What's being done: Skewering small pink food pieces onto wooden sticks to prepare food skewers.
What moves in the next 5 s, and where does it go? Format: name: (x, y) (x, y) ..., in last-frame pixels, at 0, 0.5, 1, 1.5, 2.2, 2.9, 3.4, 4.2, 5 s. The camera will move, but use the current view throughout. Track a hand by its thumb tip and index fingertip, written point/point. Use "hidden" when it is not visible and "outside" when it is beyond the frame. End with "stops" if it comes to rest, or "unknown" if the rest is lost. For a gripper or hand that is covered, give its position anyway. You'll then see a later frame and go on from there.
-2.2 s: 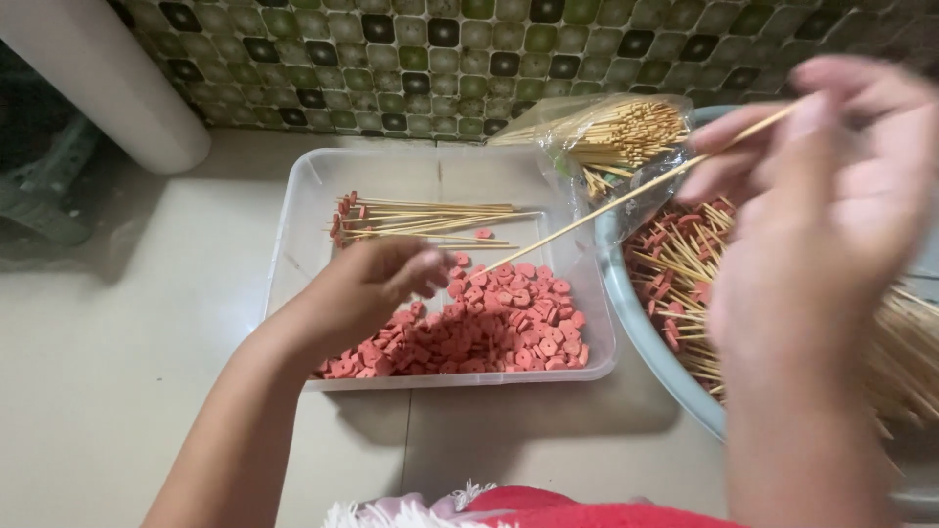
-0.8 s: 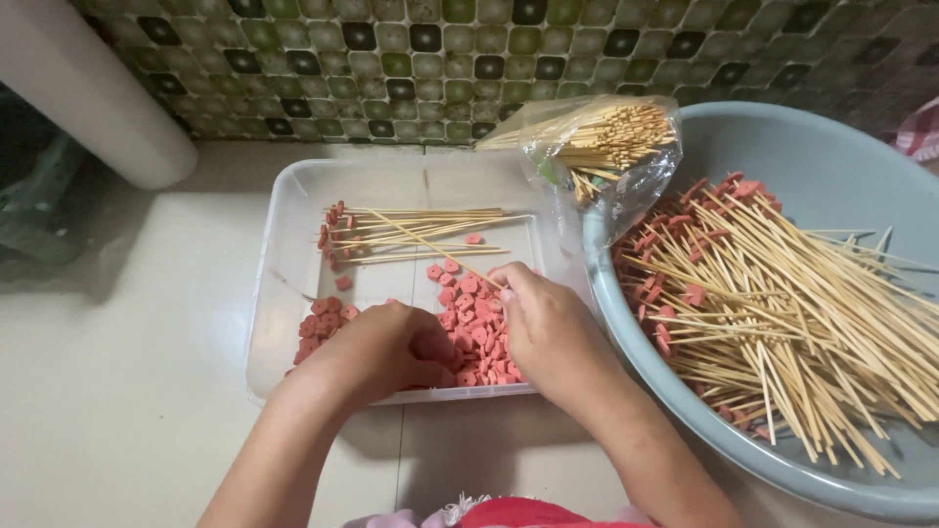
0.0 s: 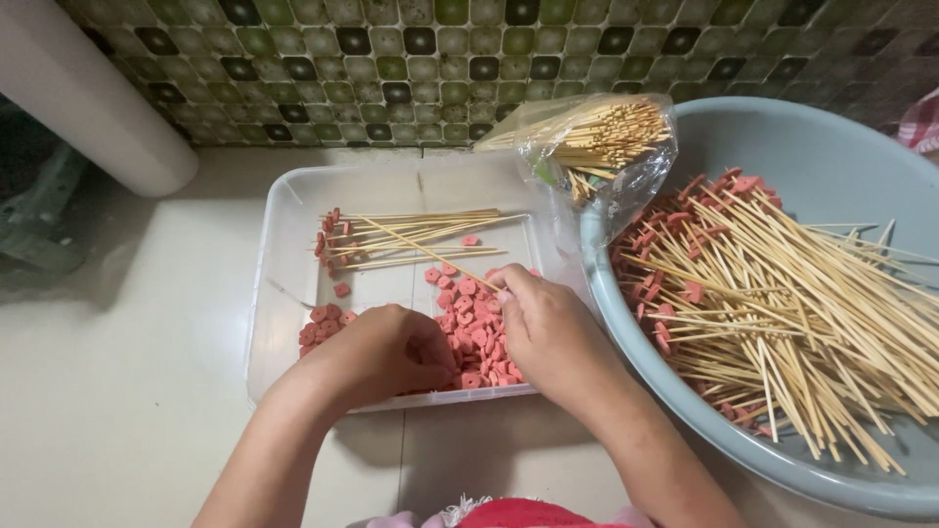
wooden skewer: (448, 264) (447, 261) (420, 278) (421, 278) (423, 277) (427, 275) (434, 280) (431, 238) (423, 248)
small pink food disc: hidden hidden hidden (326, 253) (337, 241) (341, 240) (347, 248) hidden hidden
left hand: (449, 380)/(449, 378) (411, 301)/(409, 291) (363, 262)/(378, 267) (345, 251)/(352, 256) (344, 249)/(337, 251) (348, 251)/(340, 240) (363, 274)/(351, 237) (373, 253)/(368, 256) (432, 334)/(430, 323)
right hand: (511, 294)/(489, 294) (509, 296)/(487, 292) (498, 301)/(452, 282) (501, 300)/(455, 276) (504, 305)/(456, 281) (501, 300)/(455, 276) (496, 302)/(456, 280) (491, 290)/(464, 261) (603, 191)/(608, 191)

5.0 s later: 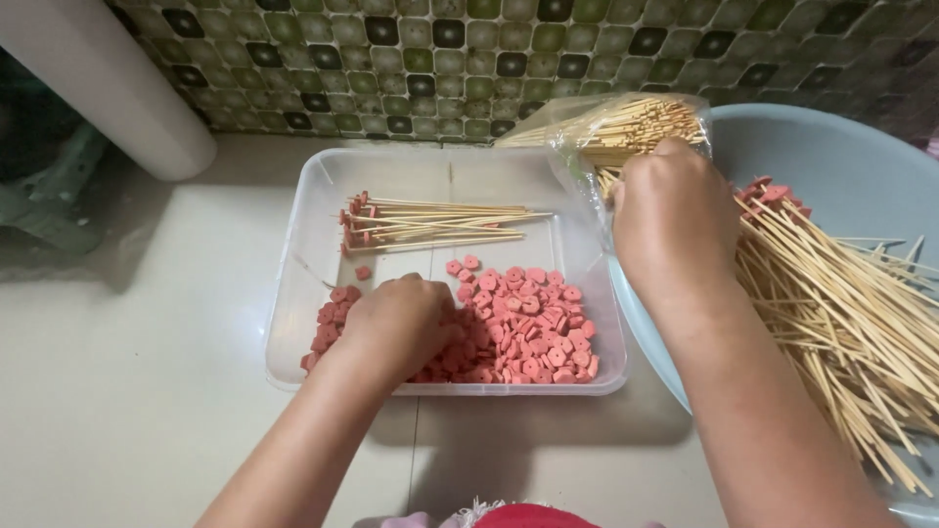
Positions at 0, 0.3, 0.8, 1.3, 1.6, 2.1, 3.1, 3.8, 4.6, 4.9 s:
wooden skewer: hidden hidden (675, 128) (741, 158) (553, 304) (542, 366) (470, 280) (481, 288) (486, 288) (489, 280)
left hand: (447, 330)/(445, 319) (423, 328)/(430, 317) (421, 317)/(433, 330) (440, 324)/(454, 315) (459, 331)/(446, 332) (446, 330)/(469, 328) (385, 241)/(387, 226) (398, 241)/(394, 228) (423, 271)/(426, 234) (426, 274)/(434, 272)
right hand: (628, 194)/(632, 194) (629, 190)/(629, 183) (782, 69)/(772, 86) (917, 130)/(910, 97) (616, 231)/(618, 241) (596, 364)/(546, 355) (516, 308)/(477, 271) (526, 307)/(477, 274) (524, 304)/(481, 276) (538, 292)/(505, 250)

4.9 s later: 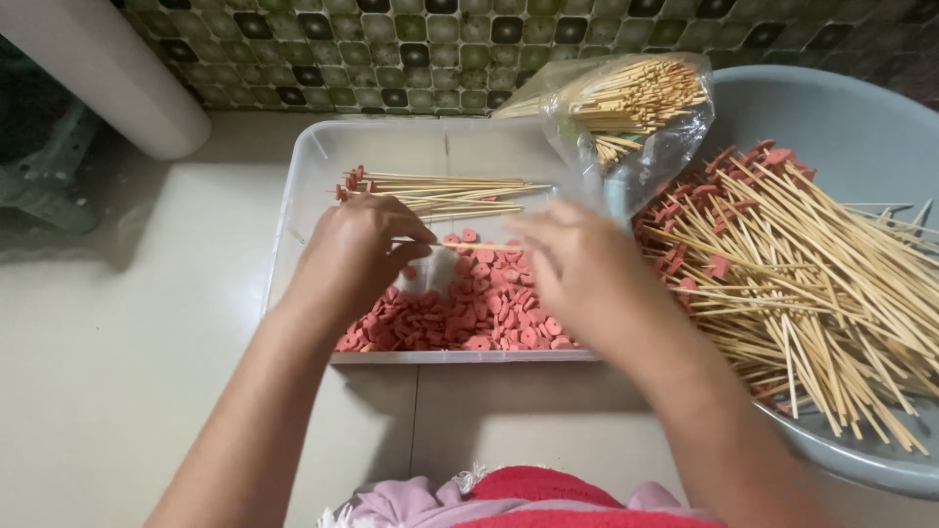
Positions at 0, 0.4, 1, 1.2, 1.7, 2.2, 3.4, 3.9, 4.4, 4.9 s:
wooden skewer: (481, 246) (454, 238) (437, 216) (440, 220) (440, 220) (440, 220) (440, 220) (440, 220) hidden hidden
wooden skewer: hidden hidden hidden hidden (770, 133) (554, 271) (473, 241) (472, 245) (475, 245) (482, 249)
small pink food disc: hidden hidden hidden hidden hidden hidden (397, 194) (397, 194) (402, 195) (415, 203)
left hand: (422, 248)/(429, 245) (367, 240)/(375, 245) (360, 218)/(370, 205) (416, 223)/(396, 214) (475, 323)/(475, 291) (472, 299)/(459, 299) (395, 197)/(395, 196) (398, 199)/(395, 194) (404, 203)/(396, 187) (422, 210)/(415, 196)
right hand: (533, 261)/(499, 220) (645, 145)/(614, 133) (666, 162)/(650, 188) (708, 129)/(684, 130) outside/(837, 60) (545, 171)/(538, 162) (513, 269)/(484, 245) stops

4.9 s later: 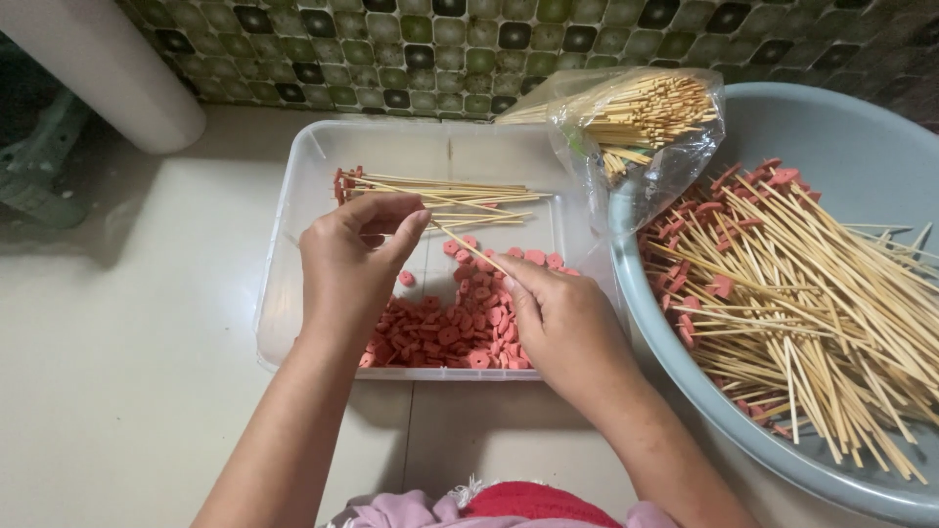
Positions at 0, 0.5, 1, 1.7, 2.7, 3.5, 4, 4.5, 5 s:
wooden skewer: (487, 260) (486, 261) (488, 262) (456, 249) (453, 238) stops
wooden skewer: hidden hidden hidden hidden hidden (647, 156) (722, 114) (626, 179) (528, 245)
left hand: (426, 218)/(419, 202) (425, 224)/(420, 206) (424, 225)/(421, 207) (379, 250)/(390, 254) (381, 228)/(371, 217) (400, 311)/(412, 300) (402, 302)/(436, 316) (435, 253)/(443, 254) (400, 232)/(410, 222)
right hand: (518, 283)/(486, 258) (516, 285)/(491, 263) (517, 285)/(492, 267) (511, 284)/(500, 253) (622, 167)/(636, 180) (734, 159)/(716, 172) (856, 90)/(844, 85) unknown

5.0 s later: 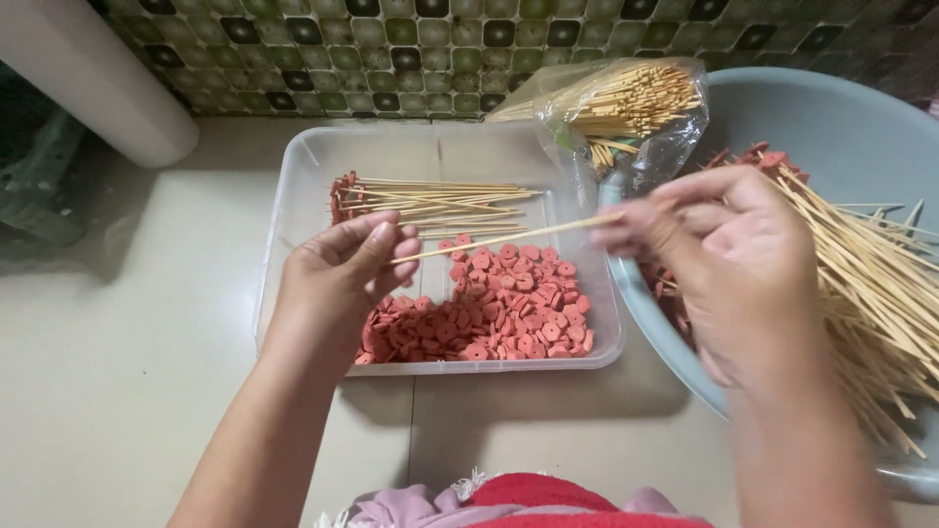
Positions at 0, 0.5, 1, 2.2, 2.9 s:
wooden skewer: (514, 236) (496, 244) (467, 255) (429, 222) (434, 232)
small pink food disc: hidden (370, 195) (377, 204) hidden (350, 254)
left hand: (391, 231)/(401, 221) (380, 208)/(381, 193) (370, 209)/(370, 195) (428, 283)/(421, 263) (441, 319)/(432, 300)
right hand: (636, 210)/(663, 205) (570, 308)/(517, 273) (540, 301)/(495, 263) (505, 231)/(473, 220) (623, 102)/(611, 111)

